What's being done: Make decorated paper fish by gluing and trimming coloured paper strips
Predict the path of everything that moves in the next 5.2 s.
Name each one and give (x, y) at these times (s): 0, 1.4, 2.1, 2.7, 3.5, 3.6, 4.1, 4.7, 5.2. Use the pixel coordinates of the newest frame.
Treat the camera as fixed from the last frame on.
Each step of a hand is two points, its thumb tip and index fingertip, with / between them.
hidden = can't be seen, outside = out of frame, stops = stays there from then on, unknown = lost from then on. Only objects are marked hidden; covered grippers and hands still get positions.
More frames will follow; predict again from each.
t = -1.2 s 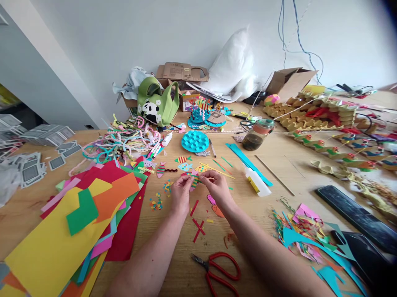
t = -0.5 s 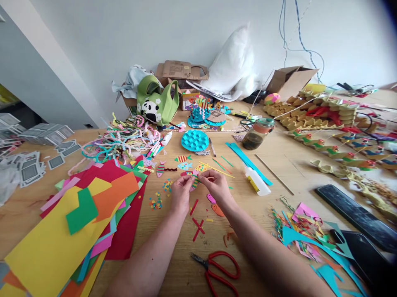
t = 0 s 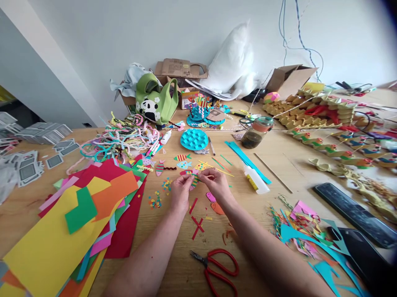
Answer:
pink paper fish with green and yellow stripes: (194, 180) (194, 181) (195, 182) (195, 184) (197, 182) (197, 182) (197, 181) (200, 172) (200, 173)
right hand: (198, 175)/(199, 177) (197, 175)/(198, 179) (197, 177)/(200, 183) (196, 180)/(199, 186) (199, 178)/(204, 184) (200, 178)/(203, 185) (198, 181)/(205, 186) (201, 173)/(206, 178) (200, 174)/(203, 180)

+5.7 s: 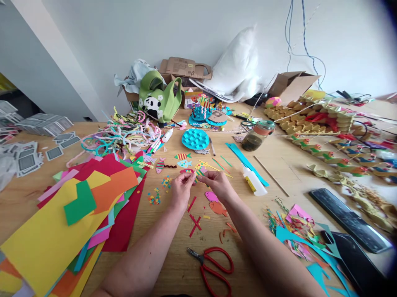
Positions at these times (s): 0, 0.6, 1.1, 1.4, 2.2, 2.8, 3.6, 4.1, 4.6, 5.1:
red-handled scissors: (209, 264) (209, 264) (209, 264) (209, 264) (209, 264) (235, 241) (235, 193) (237, 190) (230, 194) (225, 194)
pink paper fish with green and yellow stripes: (197, 174) (197, 178) (199, 189) (199, 188) (201, 185) (199, 178) (217, 192) (219, 188) (209, 186) (208, 186)
left hand: (196, 174)/(196, 176) (198, 174)/(198, 177) (204, 180)/(202, 181) (204, 181)/(201, 181) (203, 179)/(199, 178) (199, 176)/(196, 175) (216, 194)/(220, 192) (214, 196)/(216, 186) (212, 185)/(209, 183) (214, 186)/(211, 185)
right hand: (197, 175)/(205, 183) (197, 180)/(204, 186) (202, 186)/(209, 190) (202, 183)/(209, 188) (217, 249)/(221, 243) (231, 251)/(231, 246) (236, 182)/(226, 188) (227, 188)/(232, 188) (224, 187)/(227, 189) (215, 194)/(225, 190)

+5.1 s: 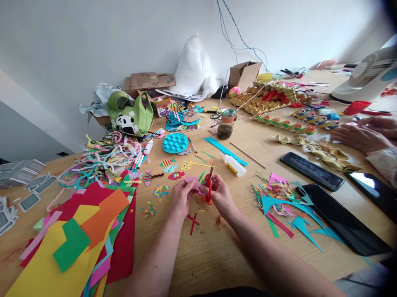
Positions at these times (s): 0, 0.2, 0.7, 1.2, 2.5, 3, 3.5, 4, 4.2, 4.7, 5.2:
red-handled scissors: (209, 185) (208, 185) (208, 186) (208, 186) (201, 198) stops
pink paper fish with green and yellow stripes: (193, 183) (193, 183) (193, 184) (193, 184) (184, 179) stops
left hand: (197, 181)/(196, 182) (201, 184)/(198, 184) (200, 184)/(197, 184) (200, 185)/(199, 184) (186, 180)/(182, 182) (186, 179)/(183, 182) (187, 180)/(184, 183) (189, 180)/(187, 183) stops
right hand: (199, 188)/(209, 181) (199, 189)/(208, 182) (198, 189)/(207, 182) (198, 188)/(207, 182) (189, 198)/(198, 201) (190, 198)/(197, 202) (190, 197)/(198, 203) stops

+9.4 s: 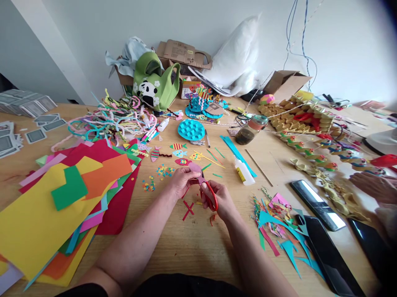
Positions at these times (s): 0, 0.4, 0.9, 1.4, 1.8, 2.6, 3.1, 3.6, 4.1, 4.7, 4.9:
red-handled scissors: (209, 192) (209, 192) (209, 193) (210, 193) (210, 193) (210, 193) (215, 187) (223, 183) (223, 182) (231, 182) (231, 183)
pink paper fish with green and yellow stripes: (196, 169) (196, 169) (196, 170) (196, 170) (196, 170) (196, 169) (196, 170) (208, 180) (211, 187) (217, 180) (214, 181)
left hand: (202, 174)/(199, 173) (202, 174)/(199, 174) (202, 174)/(199, 174) (202, 174)/(200, 173) (202, 174)/(200, 174) (202, 174)/(200, 174) (202, 172)/(200, 171) (209, 180)/(211, 178) (206, 182)/(217, 179) (218, 190)/(211, 188) (216, 189)/(208, 189)
right hand: (201, 184)/(204, 194) (201, 184)/(204, 194) (200, 186)/(204, 194) (202, 184)/(204, 194) (202, 184)/(204, 195) (202, 185)/(204, 195) (210, 178)/(209, 188) (220, 175)/(214, 180) (215, 179)/(216, 177) (223, 178)/(227, 178) (223, 176)/(225, 176)

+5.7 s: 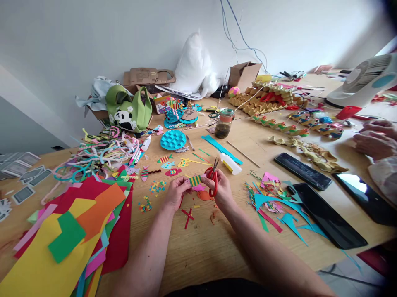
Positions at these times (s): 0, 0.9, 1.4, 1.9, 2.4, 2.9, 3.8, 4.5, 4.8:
red-handled scissors: (213, 178) (211, 181) (210, 180) (210, 179) (196, 190) stops
pink paper fish with green and yellow stripes: (195, 181) (190, 179) (193, 182) (193, 180) (178, 175) (179, 176) stops
left hand: (193, 184)/(190, 185) (195, 181)/(194, 181) (200, 187)/(199, 186) (199, 185)/(199, 184) (185, 175)/(183, 175) (187, 176)/(185, 176) stops
right hand: (203, 177)/(208, 175) (201, 179)/(207, 177) (200, 181)/(205, 177) (200, 178)/(204, 178) (193, 188)/(198, 191) stops

